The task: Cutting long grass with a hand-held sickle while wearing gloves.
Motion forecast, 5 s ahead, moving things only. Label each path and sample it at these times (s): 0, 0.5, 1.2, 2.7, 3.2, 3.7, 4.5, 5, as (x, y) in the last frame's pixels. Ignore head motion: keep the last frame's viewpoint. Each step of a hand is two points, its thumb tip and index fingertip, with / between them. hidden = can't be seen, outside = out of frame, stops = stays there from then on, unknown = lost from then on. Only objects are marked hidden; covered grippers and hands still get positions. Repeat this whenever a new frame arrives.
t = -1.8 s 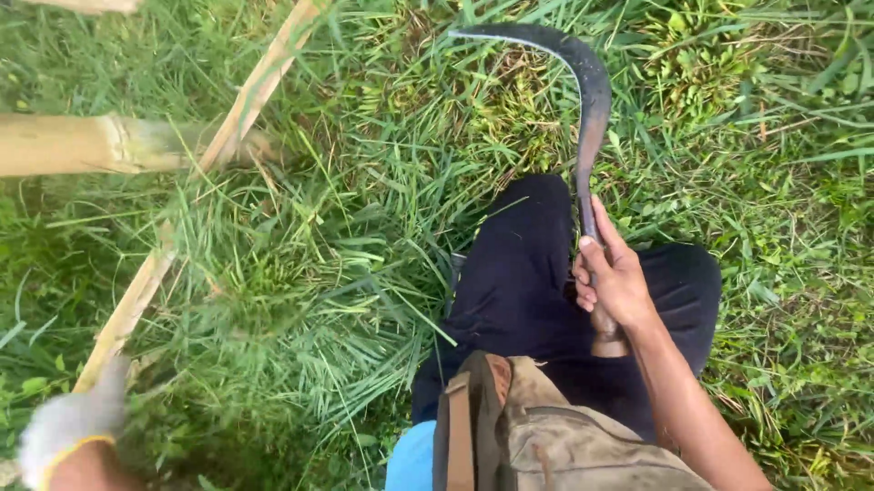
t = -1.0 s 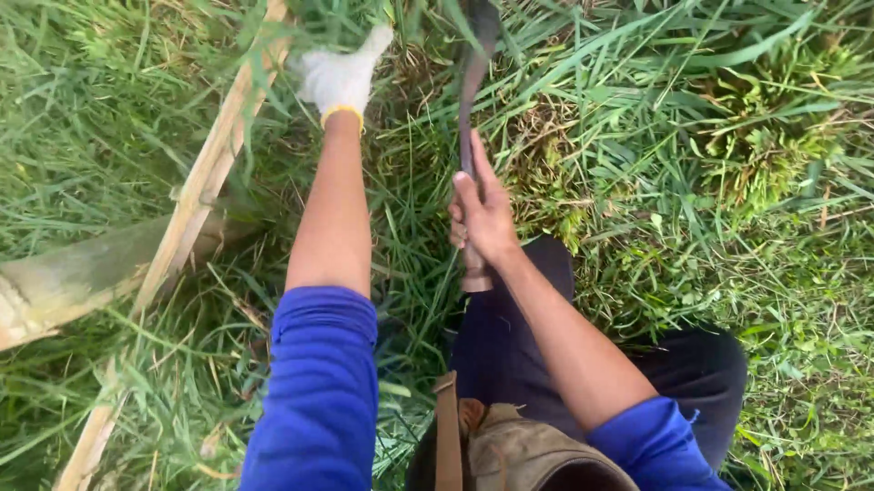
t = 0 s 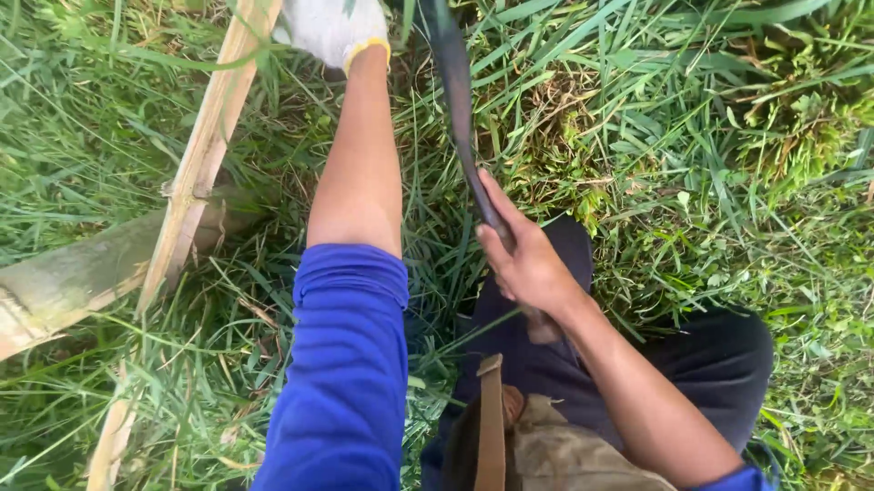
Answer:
curved sickle with wooden handle: (460, 123) (510, 208) (757, 280) outside outside outside (845, 320) outside
bunch of green grass: (320, 32) (348, 26) (108, 440) hidden hidden hidden hidden hidden
bunch of green grass: hidden hidden hidden hidden hidden outside (301, 293) hidden
right hand: (473, 230)/(478, 168) (522, 324)/(528, 262) (706, 399)/(735, 337) outside (518, 43)/outside (500, 142)/(525, 72) (730, 431)/(775, 376) outside/(832, 484)

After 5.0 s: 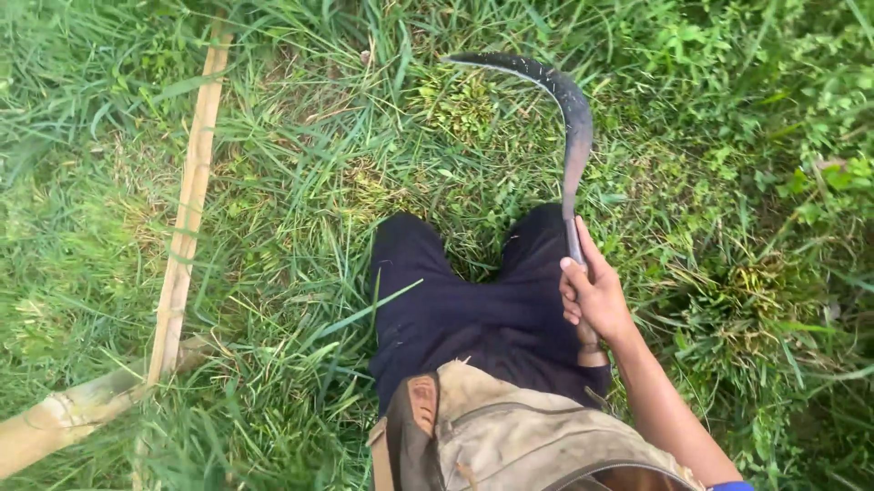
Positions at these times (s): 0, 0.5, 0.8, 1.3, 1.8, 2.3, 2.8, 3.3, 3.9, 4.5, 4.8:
curved sickle with wooden handle: (574, 170) (696, 222) (750, 275) (815, 218) (832, 51) (793, 58) (774, 104) (720, 120) (708, 125) (615, 122) (758, 106)
right hand: (562, 267)/(577, 219) (647, 305)/(676, 264) (675, 333)/(716, 306) (720, 258)/(762, 250) (752, 92)/(785, 84) (740, 103)/(766, 92) (718, 145)/(741, 133) (669, 159)/(689, 151) (656, 169)/(682, 160) (580, 172)/(601, 162) (683, 136)/(654, 134)

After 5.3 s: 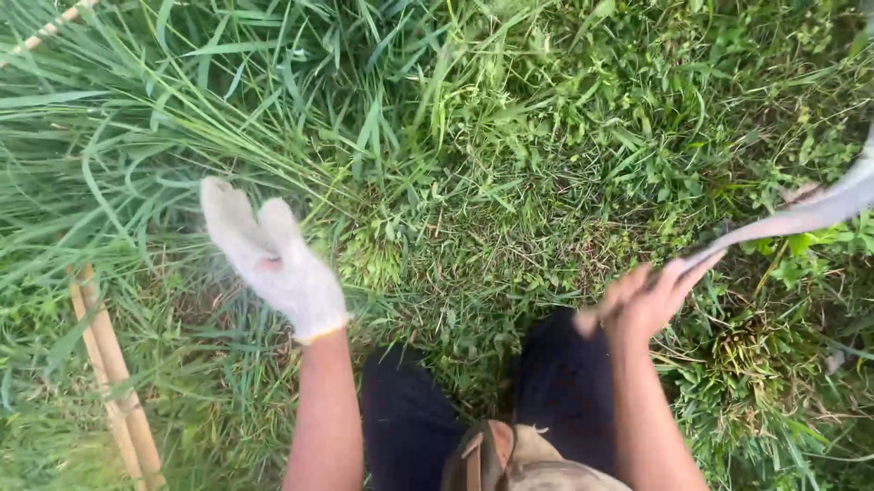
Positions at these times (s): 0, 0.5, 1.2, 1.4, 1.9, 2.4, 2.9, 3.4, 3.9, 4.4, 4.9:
curved sickle with wooden handle: (778, 224) (533, 210) (633, 243) (738, 272) (409, 254) (616, 212) (625, 210) (404, 226) (687, 125) (579, 118) (467, 223)
left hand: (279, 204)/(211, 188) (301, 215)/(237, 194) (527, 226)/(545, 161) (445, 149)/(449, 133) (314, 166)/(315, 164) (252, 228)/(247, 190) (200, 326)/(199, 270) (163, 333)/(141, 301) (227, 264)/(201, 229) (399, 59)/(384, 16) (352, 93)/(325, 55)
right hand: (674, 264)/(678, 252) (499, 295)/(512, 265) (589, 345)/(606, 307) (683, 366)/(717, 322) (450, 319)/(439, 312) (539, 265)/(525, 255) (553, 272)/(588, 242) (412, 309)/(423, 269) (668, 151)/(619, 139) (559, 227)/(574, 189) (384, 229)/(383, 207)

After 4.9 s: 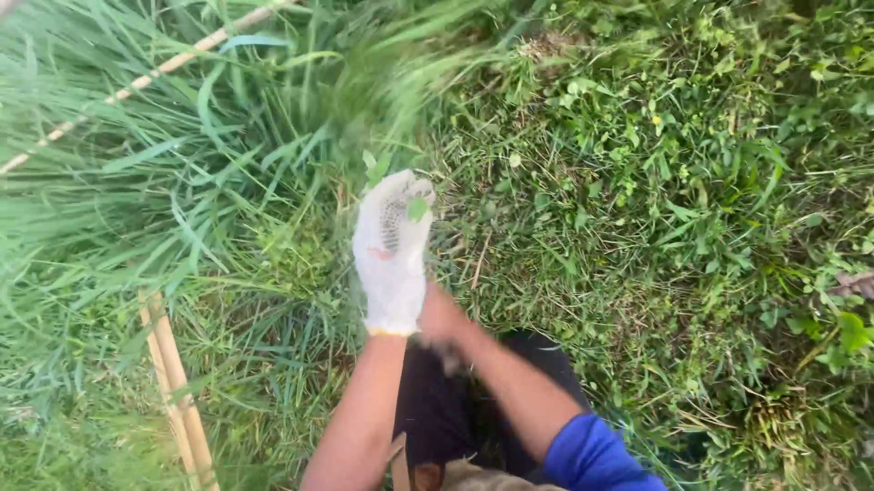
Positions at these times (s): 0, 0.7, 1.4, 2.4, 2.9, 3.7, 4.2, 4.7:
curved sickle with wooden handle: (514, 291) (400, 361) (390, 202) (706, 291) (705, 311) (672, 256) (531, 225) (440, 273)
large clump of long grass: (218, 143) (218, 143) (218, 143) (218, 143) (269, 162) (255, 170) (241, 191) (212, 198)
left hand: (430, 211)/(408, 176) (326, 254)/(304, 224) (321, 272)/(304, 241) (427, 150)/(397, 61) (387, 138)/(378, 144) (377, 167)/(370, 176) (345, 200)/(337, 204) (274, 205)/(266, 213)
right hand: (432, 285)/(431, 260) (372, 312)/(370, 300) (400, 262)/(399, 279) (646, 367)/(629, 379) (693, 336)/(645, 342) (649, 273)/(604, 268) (500, 304)/(494, 321) (450, 356)/(450, 371)

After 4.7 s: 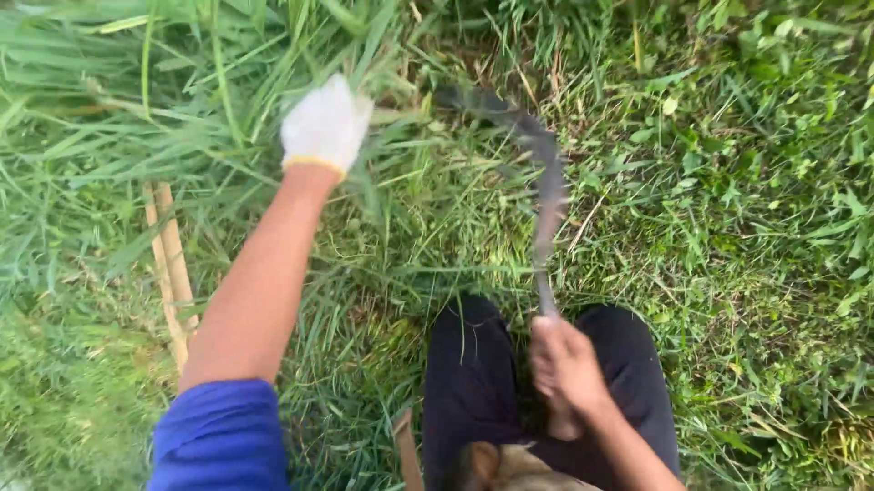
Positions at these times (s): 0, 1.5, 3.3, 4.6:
curved sickle with wooden handle: (549, 221) (798, 336) (716, 212) (397, 182)
large clump of long grass: (246, 75) (241, 155) (215, 115) (190, 158)
left hand: (363, 92)/(346, 101) (354, 141)/(357, 128) (358, 78)/(364, 69) (294, 146)/(270, 129)
right hand: (545, 318)/(539, 335) (738, 346)/(704, 352) (654, 336)/(643, 321) (403, 301)/(411, 299)

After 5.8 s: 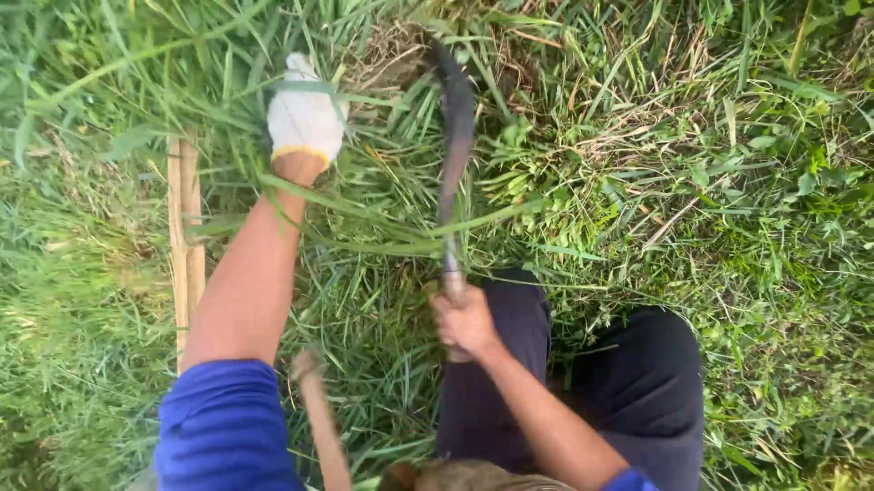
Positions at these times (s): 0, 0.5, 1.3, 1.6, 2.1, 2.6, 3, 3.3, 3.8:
curved sickle with wooden handle: (453, 166) (507, 181) (717, 175) (724, 185) (725, 135) (638, 137) (609, 207) (752, 222) (689, 224)
large clump of long grass: (246, 75) (269, 81) (296, 66) (309, 74) (327, 86) (324, 101) (283, 159) (267, 190) (286, 199)
left hand: (342, 100)/(301, 63) (346, 122)/(298, 88) (419, 24)/outside (425, 66)/(412, 66) (447, 94)/(425, 97) (433, 123)/(409, 131) (368, 214)/(338, 202) (447, 206)/(353, 121) (367, 201)/(365, 201)
right hand: (433, 305)/(438, 305) (516, 312)/(523, 319) (656, 280)/(666, 263) (678, 280)/(666, 293) (638, 220)/(613, 237) (594, 251)/(583, 263) (608, 309)/(606, 322) (700, 319)/(688, 335) (661, 334)/(649, 347)

